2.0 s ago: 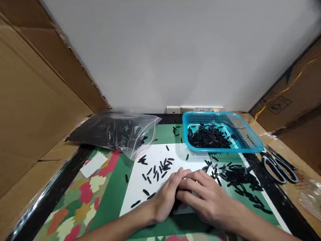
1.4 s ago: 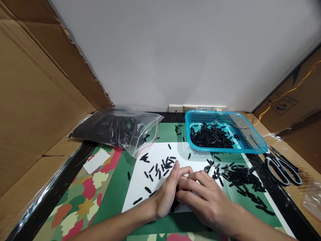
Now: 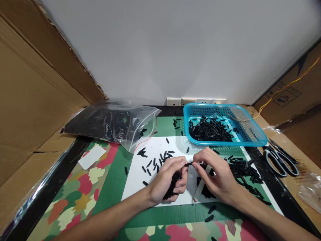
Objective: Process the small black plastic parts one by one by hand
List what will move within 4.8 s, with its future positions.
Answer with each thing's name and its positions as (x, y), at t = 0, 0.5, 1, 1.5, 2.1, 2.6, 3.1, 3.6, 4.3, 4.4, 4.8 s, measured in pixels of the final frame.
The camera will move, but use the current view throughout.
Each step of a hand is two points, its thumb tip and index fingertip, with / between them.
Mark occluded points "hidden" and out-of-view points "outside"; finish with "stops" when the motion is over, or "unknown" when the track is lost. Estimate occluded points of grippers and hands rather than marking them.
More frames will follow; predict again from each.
left hand: (187, 158)/(182, 171) (188, 159)/(183, 168) (187, 157)/(182, 169) (187, 158)/(182, 171) (187, 158)/(181, 171) (186, 157)/(182, 171) (186, 156)/(186, 171) (184, 155)/(190, 173) (190, 159)/(186, 174) (190, 158)/(185, 172) (189, 159)/(184, 171)
right hand: (196, 163)/(194, 167) (194, 163)/(190, 164) (194, 163)/(191, 165) (193, 164)/(190, 165) (194, 163)/(190, 166) (195, 166)/(192, 168) (200, 155)/(199, 149) (185, 182)/(178, 181) (199, 166)/(194, 169) (197, 166)/(193, 166) (197, 163)/(193, 163)

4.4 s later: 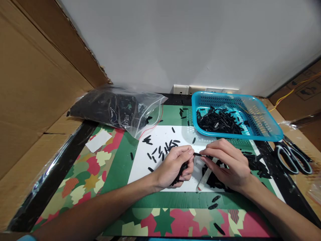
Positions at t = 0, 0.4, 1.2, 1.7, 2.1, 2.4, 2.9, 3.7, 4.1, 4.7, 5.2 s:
handful of small black plastic parts: (181, 171) (179, 172) (180, 172) (182, 173) (181, 175) (181, 177) (184, 165) (183, 173) (187, 171) hidden hidden
small black plastic part: (197, 155) (196, 153) (196, 155) (199, 157) (199, 159) (199, 161) (201, 161) (200, 156) (199, 156) (198, 157) (201, 164)
left hand: (197, 148)/(190, 161) (196, 148)/(190, 160) (196, 149)/(193, 163) (198, 150)/(192, 164) (198, 151)/(192, 166) (200, 155)/(192, 168) (205, 161)/(193, 170) (197, 150)/(192, 165) (197, 150)/(194, 166) (202, 161)/(200, 168) (206, 166)/(196, 179)
right hand: (204, 156)/(200, 156) (203, 153)/(199, 153) (203, 157)/(201, 159) (207, 161)/(201, 161) (204, 161)/(199, 166) (204, 164)/(200, 171) (202, 164)/(200, 170) (203, 161)/(201, 159) (202, 161)/(200, 162) (202, 161)/(201, 162) (202, 165)/(206, 167)

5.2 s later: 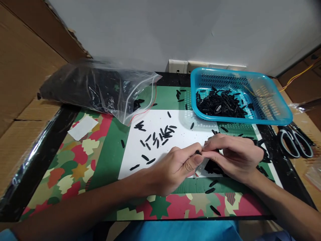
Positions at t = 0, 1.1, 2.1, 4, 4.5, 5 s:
white-handled craft knife: (202, 167) hidden hidden (258, 190) hidden hidden
small black plastic part: (198, 153) (200, 153) (204, 153) (194, 148) stops
left hand: (203, 155)/(191, 168) (200, 160)/(192, 168) (202, 161)/(195, 170) (194, 154)/(187, 164) (195, 152)/(186, 162) (195, 154)/(185, 162)
right hand: (199, 154)/(203, 156) (205, 154)/(210, 163) (214, 154)/(217, 159) (223, 192)/(208, 182) unknown

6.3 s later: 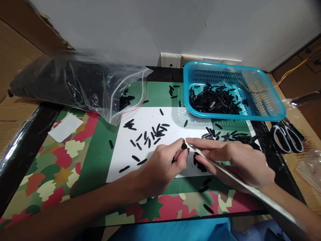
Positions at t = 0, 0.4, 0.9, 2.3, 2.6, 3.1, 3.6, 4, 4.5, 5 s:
white-handled craft knife: (243, 185) (245, 176) (241, 178) (245, 166) (245, 167) (245, 178) (233, 198) (242, 184) (251, 154) (249, 156)
right hand: (201, 158)/(206, 171) (199, 160)/(208, 164) (199, 157)/(206, 168) (199, 158)/(207, 158) (199, 159)/(206, 160) (201, 157)/(204, 166) (203, 163)/(200, 174) (198, 154)/(201, 164) (205, 151)/(215, 153) (202, 152)/(213, 156)

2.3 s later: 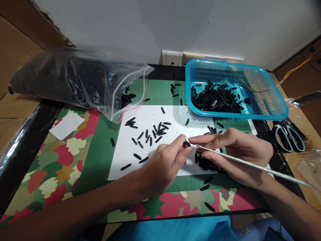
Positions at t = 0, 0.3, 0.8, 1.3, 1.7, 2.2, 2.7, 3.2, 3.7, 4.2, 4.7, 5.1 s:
handful of small black plastic parts: hidden hidden hidden hidden hidden (175, 159) (174, 158) (171, 161) (166, 162) (164, 164) (165, 160) (167, 161)
white-handled craft knife: (248, 163) (248, 164) (247, 175) (235, 195) (244, 181) (253, 152) (251, 154) (242, 187) (246, 190) (231, 195) (213, 163) (196, 170)
small black plastic part: (186, 145) (187, 145) (187, 145) (187, 143) (190, 143) (191, 145) (190, 143) (187, 143) (188, 145) (190, 142) (186, 137) (187, 141)
left hand: (190, 148)/(180, 158) (190, 150)/(180, 159) (189, 150)/(187, 157) (189, 146)/(185, 157) (188, 145)/(183, 158) (189, 149)/(182, 160) (188, 147)/(185, 159) (188, 137)/(178, 152) (188, 140)/(176, 152) (187, 140)/(174, 151) (187, 138)/(175, 146) (189, 141)/(177, 151)
right hand: (201, 156)/(209, 156) (202, 157)/(208, 158) (203, 155)/(206, 164) (205, 161)/(202, 172) (200, 152)/(203, 162) (207, 148)/(218, 151) (204, 150)/(215, 154) (201, 156)/(201, 168) (199, 157)/(200, 169) (201, 154)/(200, 164) (204, 140)/(199, 146) (199, 143)/(191, 138)

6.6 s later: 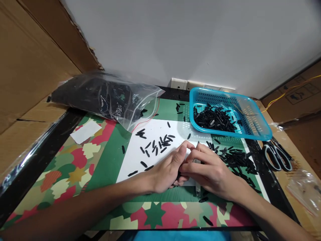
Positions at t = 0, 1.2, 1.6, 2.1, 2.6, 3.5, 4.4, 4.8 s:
handful of small black plastic parts: (178, 176) (178, 169) (179, 169) (178, 171) (179, 171) (175, 168) (173, 169) (177, 170)
small black plastic part: hidden hidden hidden hidden hidden (190, 149) (243, 119) hidden
left hand: (188, 143)/(197, 158) (194, 149)/(188, 158) (194, 149)/(188, 161) (187, 143)/(194, 155) (184, 142)/(193, 150) (189, 141)/(187, 155) (185, 139)/(189, 154) (191, 147)/(190, 159)
right hand: (184, 173)/(180, 173) (195, 152)/(198, 150) (212, 147)/(208, 147) (195, 159)/(190, 155) (186, 164)/(179, 164) (196, 149)/(197, 152) (246, 125)/(248, 125) (211, 144)/(213, 147)

